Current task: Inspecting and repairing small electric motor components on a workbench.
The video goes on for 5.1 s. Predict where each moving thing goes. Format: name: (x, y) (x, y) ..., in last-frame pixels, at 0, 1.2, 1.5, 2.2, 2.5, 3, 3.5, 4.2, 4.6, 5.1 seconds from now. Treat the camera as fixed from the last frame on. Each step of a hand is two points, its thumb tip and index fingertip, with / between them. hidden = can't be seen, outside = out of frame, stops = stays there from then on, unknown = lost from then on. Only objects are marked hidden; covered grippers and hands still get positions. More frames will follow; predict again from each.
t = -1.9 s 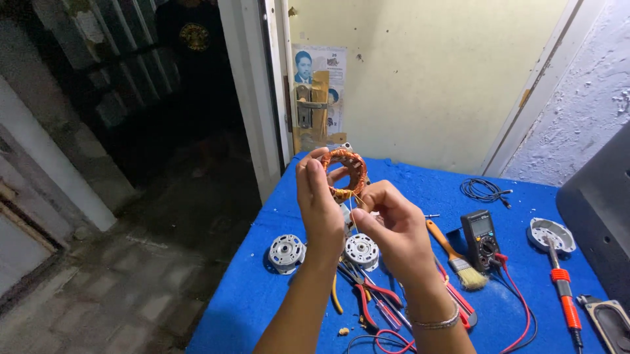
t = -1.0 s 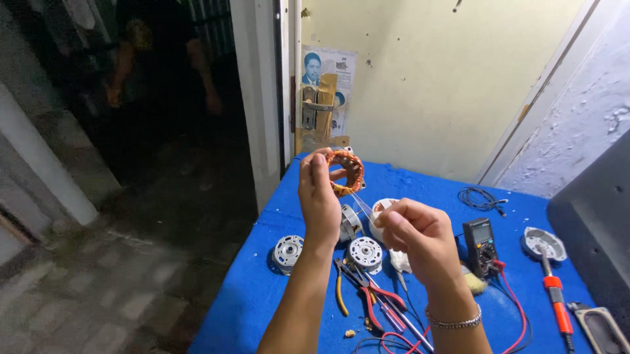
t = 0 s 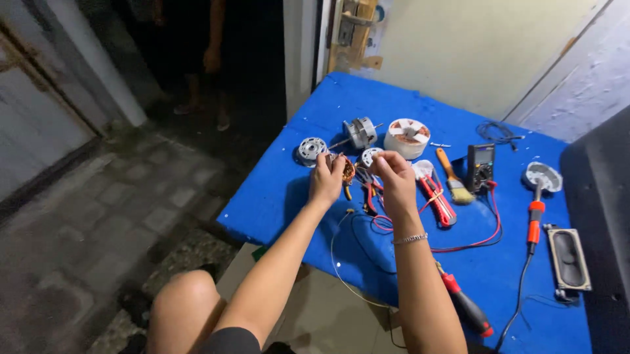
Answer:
small copper-wound motor stator: (345, 170) (333, 183) (333, 183) (333, 183) (333, 183) (343, 183) stops
thin yellow binding thread: (335, 258) (346, 164) (311, 161) (237, 139) (235, 190) (339, 298) (303, 295) (299, 303) (350, 221) (472, 174)
left hand: (343, 155)/(333, 157) (335, 163)/(332, 173) (285, 113)/(291, 140) (108, 43)/(117, 74) (223, 87)/(232, 96) (352, 183)/(351, 177) (341, 162)/(338, 167) (340, 167)/(337, 172) stops
right hand: (378, 158)/(375, 157) (356, 158)/(353, 158) (359, 158)/(356, 159) (359, 160)/(359, 166) (364, 153)/(362, 152) (380, 163)/(372, 132) (365, 158)/(359, 171) (374, 165)/(367, 171) (411, 160)/(413, 134) (564, 161)/(536, 157)

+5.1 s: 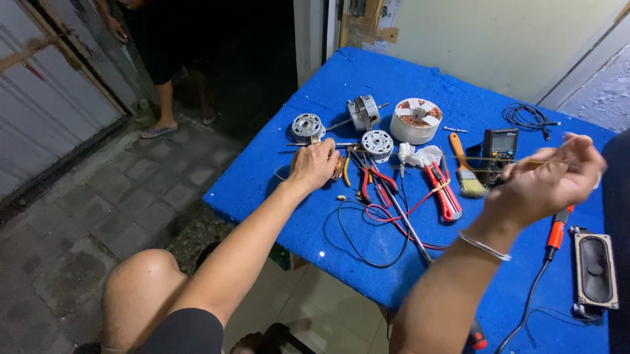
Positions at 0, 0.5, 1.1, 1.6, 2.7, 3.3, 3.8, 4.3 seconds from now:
small copper-wound motor stator: (336, 168) (338, 170) (339, 165) (337, 163) (331, 164) (326, 163) (320, 164) (320, 164)
thin yellow binding thread: (472, 159) (474, 176) (345, 154) (422, 154) (345, 150) (339, 150) (334, 150) (368, 139)
left hand: (337, 150)/(330, 154) (342, 154)/(336, 156) (335, 150)/(331, 152) (334, 149)/(331, 151) (329, 163)/(326, 166) (329, 161)/(327, 163) (316, 149)/(316, 146) (361, 142)/(353, 142)
right hand: (590, 146)/(556, 141) outside/(626, 173) (351, 160)/(344, 147) (478, 126)/(478, 126) (358, 160)/(363, 160) (335, 161)/(342, 163) (341, 159)/(343, 157) (374, 131)/(375, 132)

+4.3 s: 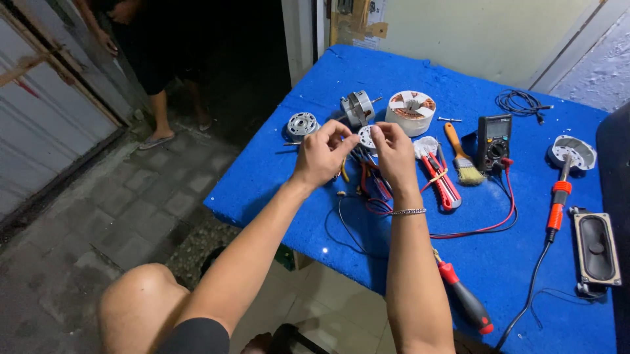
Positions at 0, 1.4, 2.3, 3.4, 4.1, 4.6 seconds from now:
thin yellow binding thread: (364, 136) (291, 87) (246, 131) (312, 212) (320, 197) (304, 198)
right hand: (370, 127)/(371, 128) (348, 139)/(342, 146) (361, 138)/(358, 127) (328, 176)/(320, 160) (325, 176)/(330, 163) (328, 166)/(333, 166)

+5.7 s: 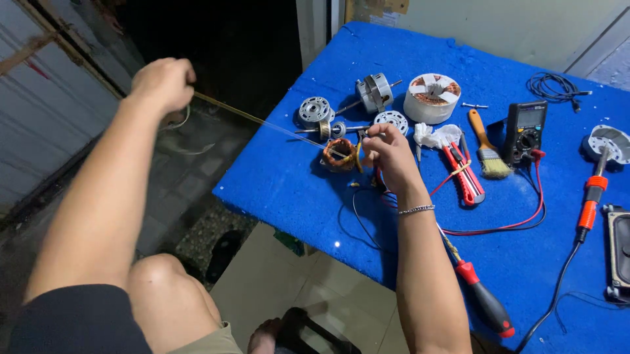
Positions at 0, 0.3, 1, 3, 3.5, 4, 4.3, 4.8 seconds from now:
thin yellow binding thread: (251, 118) (214, 121) (394, 149) hidden (164, 101) (294, 189) stops
left hand: (185, 88)/(193, 79) (198, 132)/(194, 122) (382, 161)/(382, 155) unknown
right hand: (363, 143)/(370, 133) (369, 141)/(372, 128) (483, 138)/(441, 90) (349, 172)/(344, 129) (348, 167)/(343, 129) (362, 142)/(363, 128) (361, 147)/(358, 140) (361, 154)/(359, 148)

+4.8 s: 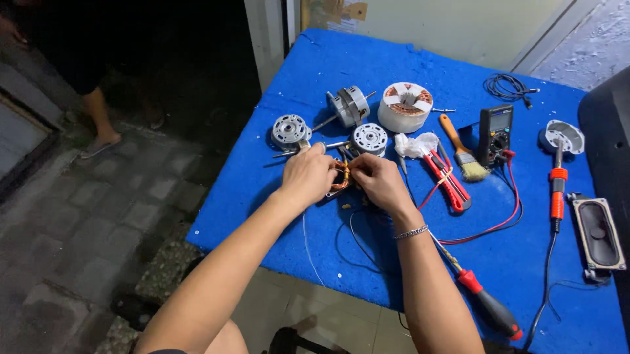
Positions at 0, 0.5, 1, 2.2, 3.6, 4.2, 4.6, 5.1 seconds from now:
thin yellow binding thread: (307, 246) (312, 243) (309, 259) (336, 258) (410, 149) (345, 225) (369, 214) (434, 163)
left hand: (335, 173)/(332, 170) (340, 174)/(336, 174) (352, 175)/(339, 167) (391, 182)/(382, 182) (383, 147)/(380, 152) (357, 169)/(347, 136) (367, 187)/(366, 172) (392, 144)/(394, 146)
right hand: (352, 173)/(348, 167) (350, 170)/(350, 170) (350, 168)/(351, 166) (436, 157)/(418, 110) (409, 139)/(390, 123) (394, 138)/(383, 135) (491, 131)/(485, 119) (486, 127)/(477, 115)

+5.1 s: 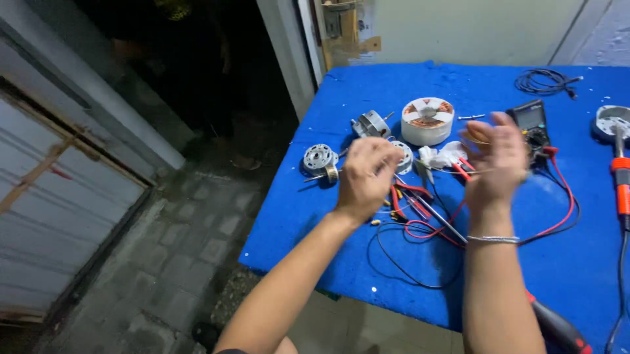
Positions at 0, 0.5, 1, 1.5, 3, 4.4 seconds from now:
thin yellow binding thread: (438, 169) (271, 189) (274, 173) (302, 181) (417, 198) (264, 152)
left hand: (397, 157)/(400, 158) (192, 152)/(200, 159) (355, 186)/(354, 182) (372, 195)/(367, 198) (416, 204)/(410, 220) (115, 134)/(124, 140)
right hand: (498, 127)/(491, 116) (380, 194)/(368, 180) (380, 198)/(378, 193) (383, 201)/(386, 196) (450, 157)/(403, 135) (419, 155)/(416, 188)

